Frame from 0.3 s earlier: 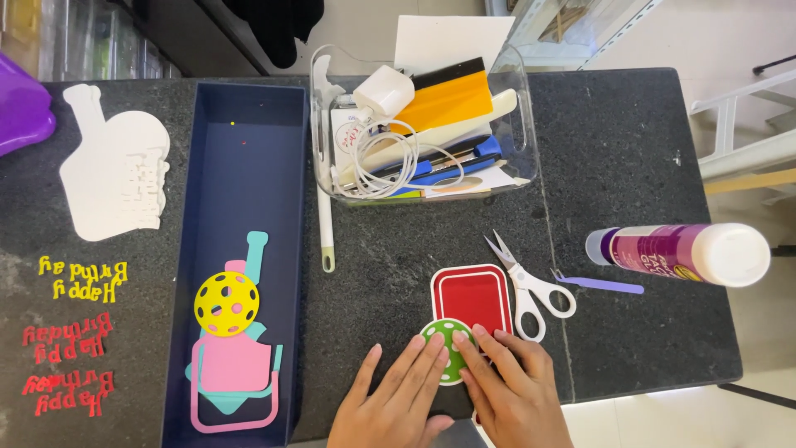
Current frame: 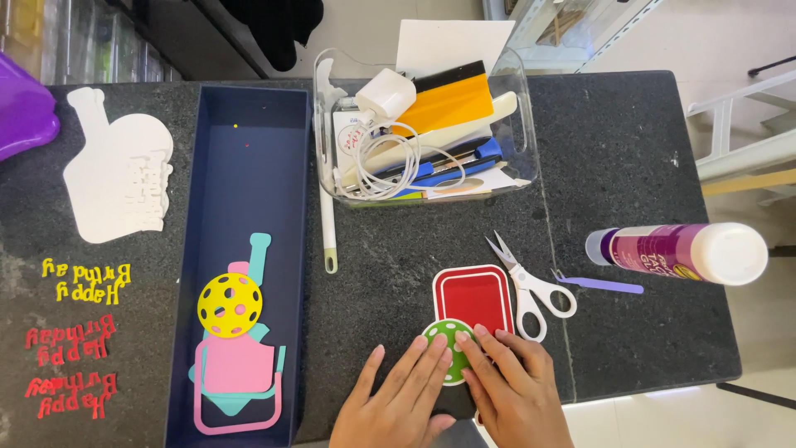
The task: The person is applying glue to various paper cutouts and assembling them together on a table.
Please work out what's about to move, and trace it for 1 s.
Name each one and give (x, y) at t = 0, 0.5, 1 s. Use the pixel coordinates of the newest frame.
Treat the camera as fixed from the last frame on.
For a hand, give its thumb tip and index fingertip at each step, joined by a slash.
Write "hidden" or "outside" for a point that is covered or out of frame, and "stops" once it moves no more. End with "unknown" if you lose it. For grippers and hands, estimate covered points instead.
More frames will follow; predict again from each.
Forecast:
right hand: (466, 374)/(461, 338) (469, 372)/(461, 336) (486, 388)/(477, 360)

